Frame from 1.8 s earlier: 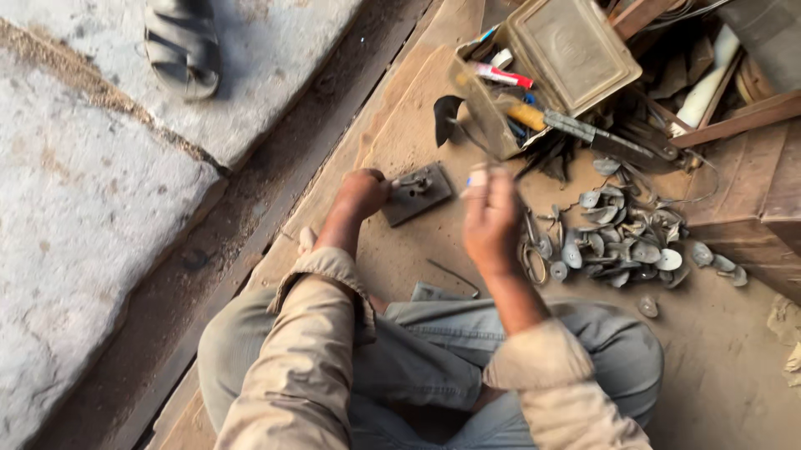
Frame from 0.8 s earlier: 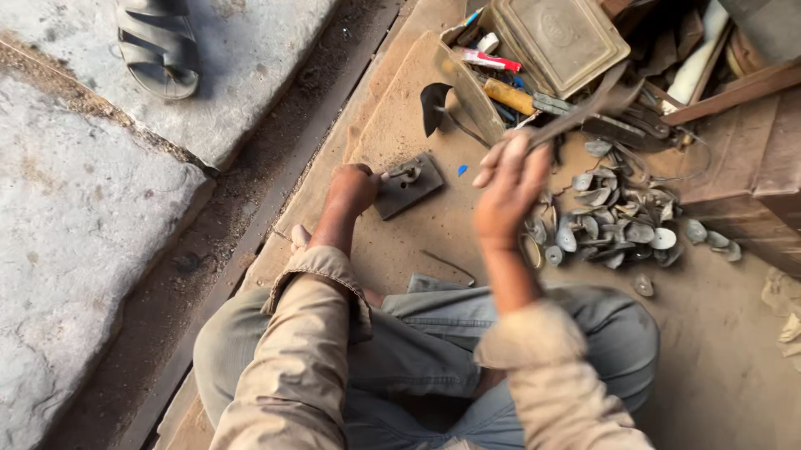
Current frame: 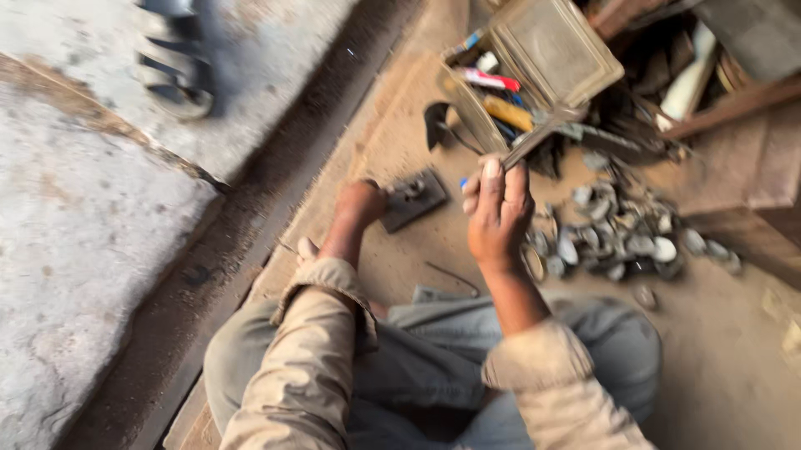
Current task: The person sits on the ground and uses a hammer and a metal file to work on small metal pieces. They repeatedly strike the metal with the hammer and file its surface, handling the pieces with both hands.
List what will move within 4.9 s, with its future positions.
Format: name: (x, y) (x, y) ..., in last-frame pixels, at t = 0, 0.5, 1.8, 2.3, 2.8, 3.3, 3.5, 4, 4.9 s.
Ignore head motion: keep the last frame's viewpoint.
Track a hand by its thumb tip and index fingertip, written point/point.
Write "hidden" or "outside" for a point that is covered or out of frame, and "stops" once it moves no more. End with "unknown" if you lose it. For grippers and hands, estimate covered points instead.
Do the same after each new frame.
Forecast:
open-ended steel wrench: (532, 140) (509, 163) (472, 191) (444, 210) (415, 212) (416, 213) (423, 219) (452, 265) (511, 300)
curved metal hook piece: (408, 189) (408, 186) (415, 174) (415, 184) (414, 186) (414, 187) (416, 194) (456, 255) (529, 297)
left hand: (391, 188)/(377, 192) (394, 187)/(382, 193) (402, 190)/(396, 189) (400, 188)/(393, 197) (405, 195)/(399, 210) (407, 197)/(409, 216) (410, 189)/(422, 211) (442, 270)/(462, 293) (506, 310)/(512, 348)
right hand: (467, 187)/(464, 187) (452, 189)/(452, 196) (469, 214)/(461, 214) (455, 223)/(446, 230) (414, 221)/(405, 229) (417, 214)/(409, 222) (427, 220)/(416, 229) (465, 266)/(452, 281) (529, 298)/(501, 319)

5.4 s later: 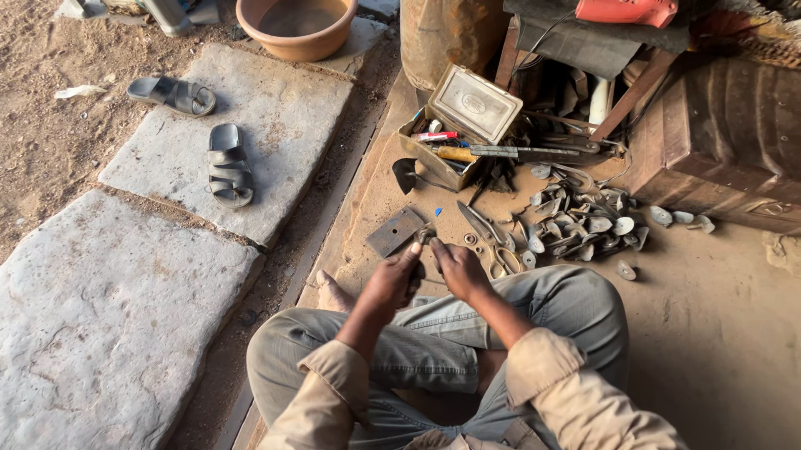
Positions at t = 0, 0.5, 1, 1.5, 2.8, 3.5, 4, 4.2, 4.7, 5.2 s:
open-ended steel wrench: (434, 245) (409, 210) (387, 180) (432, 199) (402, 210) (403, 213) (395, 221) (387, 217) (366, 209) (365, 206)
curved metal hook piece: (422, 235) (382, 234) (363, 198) (382, 204) (405, 215) (404, 217) (409, 236) (394, 223) (383, 201) (388, 204)
left hand: (413, 245)/(419, 275) (386, 235)/(374, 253) (361, 203)/(357, 215) (371, 236)/(369, 228) (400, 225)/(408, 239) (399, 223)/(404, 241) (398, 246)/(399, 250) (384, 234)/(387, 239) (378, 210)/(383, 222) (383, 213)/(386, 223)
right hand: (436, 240)/(443, 269) (402, 228)/(424, 235) (418, 201)/(428, 199) (444, 226)/(448, 235) (413, 232)/(409, 242) (419, 234)/(417, 243) (436, 227)/(439, 228) (418, 208)/(423, 209) (410, 221)/(408, 228) (408, 220)/(404, 222)

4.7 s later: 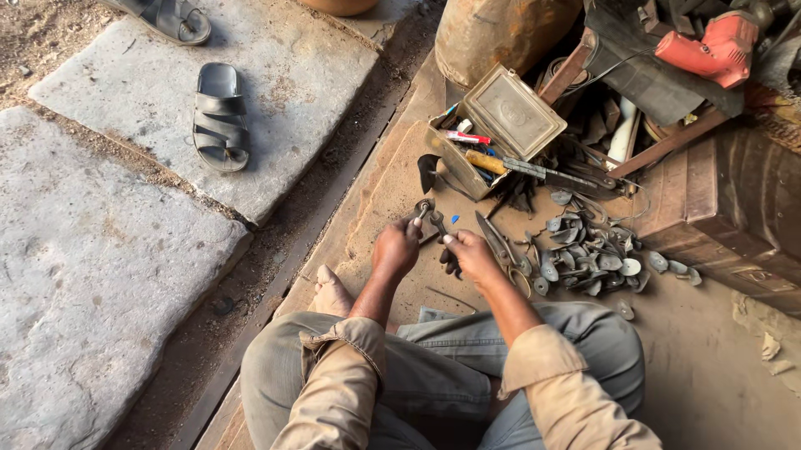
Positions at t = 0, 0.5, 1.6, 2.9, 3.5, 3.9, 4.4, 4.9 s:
open-ended steel wrench: (443, 233) (442, 228) (471, 277) (471, 277) (471, 277) (471, 277) hidden hidden
curved metal hook piece: (423, 210) (429, 215) (430, 213) (386, 203) (397, 199) (392, 214) (412, 199) (418, 199)
thin bent metal rod: (452, 297) (452, 297) (452, 297) (452, 297) (452, 297) (408, 239) (417, 235) (425, 236)
left hand: (418, 220)/(416, 233) (425, 225)/(420, 235) (429, 227)/(420, 232) (396, 210)/(388, 211) (396, 208)/(400, 211) (356, 196)/(355, 207) (390, 208)/(388, 212) (423, 216)/(425, 222)
right hand: (445, 237)/(439, 242) (442, 234)/(435, 236) (447, 210)/(434, 223) (470, 263)/(474, 256) (427, 247)/(421, 255) (424, 257)/(428, 260) (429, 256)/(422, 266) (436, 251)/(421, 258)

